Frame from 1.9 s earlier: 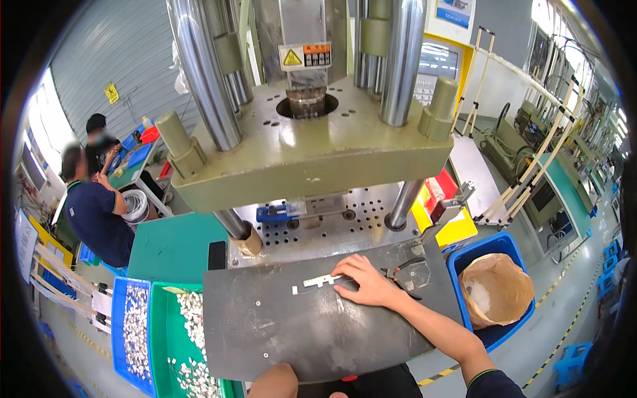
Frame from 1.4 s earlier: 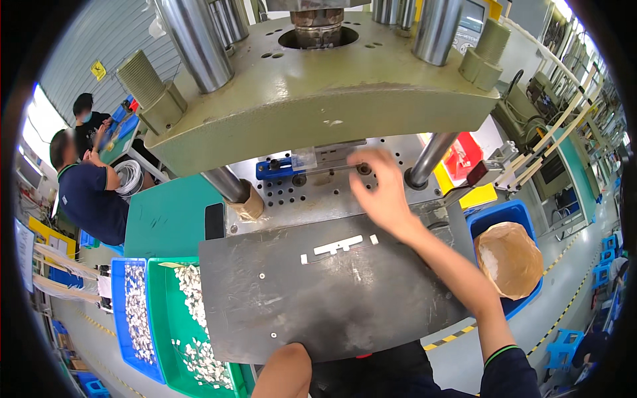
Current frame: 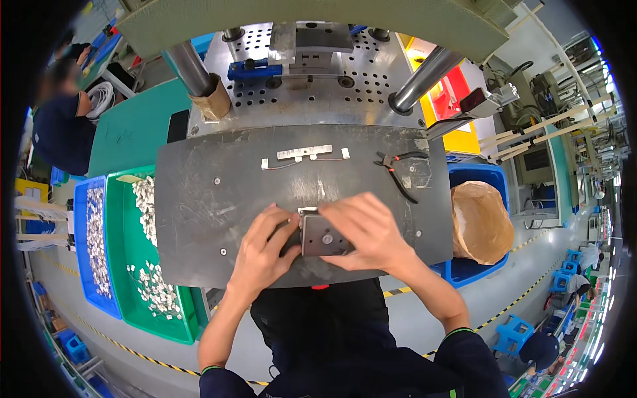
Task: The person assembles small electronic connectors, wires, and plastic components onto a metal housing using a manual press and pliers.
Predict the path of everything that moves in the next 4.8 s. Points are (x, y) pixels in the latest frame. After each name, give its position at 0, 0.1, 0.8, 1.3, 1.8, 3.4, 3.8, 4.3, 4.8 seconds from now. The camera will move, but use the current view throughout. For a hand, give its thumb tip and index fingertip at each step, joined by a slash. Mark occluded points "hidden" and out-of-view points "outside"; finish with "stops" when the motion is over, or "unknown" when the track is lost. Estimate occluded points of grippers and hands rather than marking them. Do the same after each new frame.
square steel mold top block: (324, 236) (345, 208) (393, 139) stops
grooved steel mold base: (308, 221) (308, 216) (306, 200) stops
slotted steel insert bar: (305, 151) (305, 151) (305, 151) (305, 151) (305, 151) hidden (305, 194) (305, 193) (311, 190)
slotted steel insert bar: hidden (307, 212) (310, 192) (312, 187) (317, 239) stops
short wire with white connectors: hidden hidden hidden (336, 195) (334, 241) stops
left hand: (297, 247)/(296, 219) (297, 240)/(292, 211) (286, 207)/(286, 190) (277, 195)/(282, 178) (288, 254)/(291, 239) (290, 210)/(300, 196) (288, 208)/(306, 191) (291, 202)/(301, 189) (296, 196)/(296, 186)
right hand: (325, 247)/(327, 208) (341, 224)/(353, 180) (340, 198)/(330, 175) (342, 177)/(336, 170) (349, 240)/(339, 233) (333, 205)/(323, 193) (333, 203)/(317, 182) (326, 198)/(319, 184) (316, 194)/(315, 175)

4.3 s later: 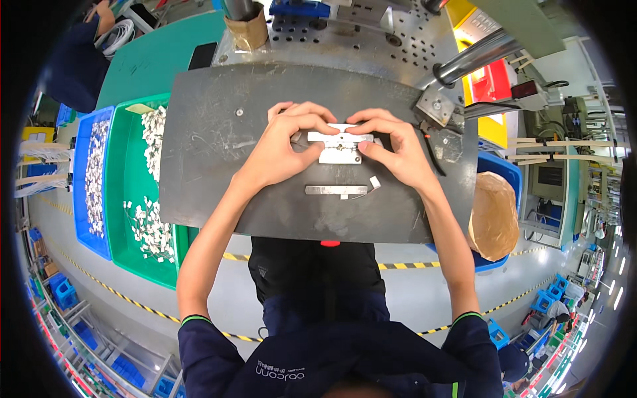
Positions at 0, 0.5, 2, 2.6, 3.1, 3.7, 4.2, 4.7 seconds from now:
square steel mold top block: (436, 105) (436, 105) (410, 148) (414, 149) (404, 184) (343, 199) (339, 224) (341, 228)
black and orange pliers: (431, 145) (431, 145) (468, 181) (493, 221) (418, 216) (511, 209) (471, 183) (430, 150)
left hand: (319, 147)/(333, 135) (326, 141)/(329, 130) (395, 161)/(412, 130) (403, 165)/(409, 128) (407, 211)/(401, 156) (359, 228)/(338, 185) (329, 241)/(343, 207) (327, 246)/(338, 212)
right hand: (358, 149)/(352, 133) (348, 143)/(351, 123) (463, 185)/(452, 200) (497, 219)/(482, 218) (408, 227)/(399, 244) (506, 214)/(489, 226) (468, 187)/(467, 188) (353, 251)/(344, 228)

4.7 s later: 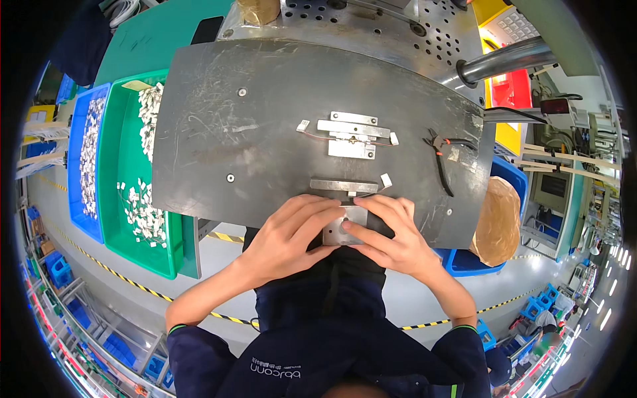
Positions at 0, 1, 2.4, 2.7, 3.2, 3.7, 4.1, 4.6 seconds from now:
square steel mold top block: (344, 226) (361, 136) hidden outside outside hidden hidden hidden
left hand: (328, 242)/(342, 209) (344, 161)/(357, 114) (340, 76)/(349, 78) (341, 73)/(351, 77) (338, 75)/(346, 79) (247, 249)/(240, 248) (239, 218)/(239, 223) outside
right hand: (354, 249)/(348, 226) (366, 165)/(366, 124) outside outside outside (402, 272)/(407, 273) (407, 237)/(400, 241) (358, 261)/(366, 263)

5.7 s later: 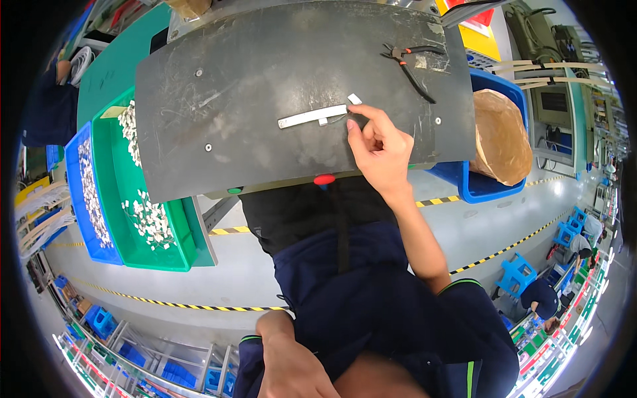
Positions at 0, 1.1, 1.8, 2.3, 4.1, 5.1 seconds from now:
short wire with white connectors: (340, 116) (332, 166) (243, 157) (162, 178) hidden hidden
left hand: outside (329, 173)/(333, 162) (235, 147)/(261, 151) (165, 180)/(186, 185) (118, 207)/(122, 194) (285, 101)/(282, 90)
right hand: (348, 125)/(351, 115) (342, 162)/(344, 163) (367, 125)/(365, 122) (375, 127)/(372, 124) (365, 127)/(361, 125) (354, 97)/(350, 77)

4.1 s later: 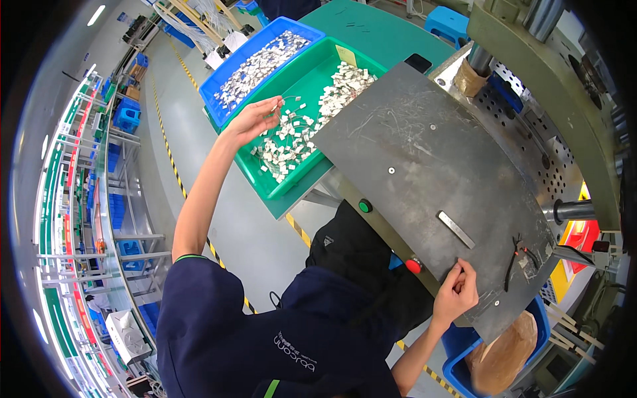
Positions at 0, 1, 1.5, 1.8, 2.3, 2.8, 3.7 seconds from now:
short wire with white connectors: hidden (467, 244) (432, 257) (428, 245) (430, 247) (431, 238) (431, 231)
short wire with white connectors: hidden (468, 192) (487, 204) (487, 204) (487, 204) (484, 205) (454, 258)
left hand: (273, 101)/(283, 98) (457, 206)/(462, 199) (437, 228)/(444, 218) (438, 230)/(443, 220) (438, 230)/(442, 220) (437, 228)/(441, 219) (441, 224)/(443, 214)
right hand: (459, 264)/(460, 261) (484, 245)/(491, 232) (451, 254)/(457, 247) (447, 238)/(454, 237) (451, 237)/(463, 237) (476, 205)/(486, 203) (456, 245)/(459, 243)

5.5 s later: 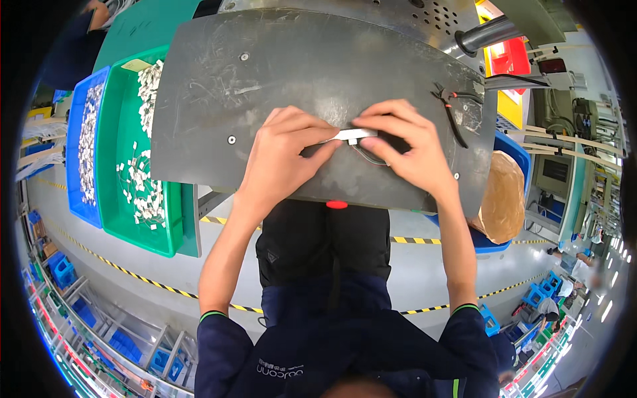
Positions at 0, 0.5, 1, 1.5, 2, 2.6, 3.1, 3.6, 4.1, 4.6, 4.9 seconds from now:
square steel mold top block: hidden hidden hidden hidden hidden hidden hidden hidden (364, 114) (390, 103) (463, 84)
slotted steel insert bar: (345, 134) (366, 61) (369, 48) (367, 48) stops
short wire with white connectors: hidden (345, 76) (349, 56) hidden hidden (336, 44) stops
short wire with white connectors: (367, 157) (387, 88) (385, 62) hidden hidden (394, 54) stops
left hand: (331, 144)/(334, 134) (359, 68)/(357, 58) (354, 64)/(347, 50) (351, 63)/(347, 57) (341, 60)/(340, 53) (336, 59)/(340, 43) (351, 60)/(358, 45) (357, 48)/(359, 27) (330, 134)/(344, 93) (333, 120)/(345, 81) (335, 108)/(339, 70)
right hand: (369, 141)/(365, 123) (372, 74)/(372, 63) (372, 68)/(380, 57) (375, 68)/(379, 61) (380, 70)/(383, 64) (392, 70)/(399, 44) (380, 28)/outside outside (347, 134)/(367, 89) (384, 123)/(406, 78) (446, 88)/(471, 74)

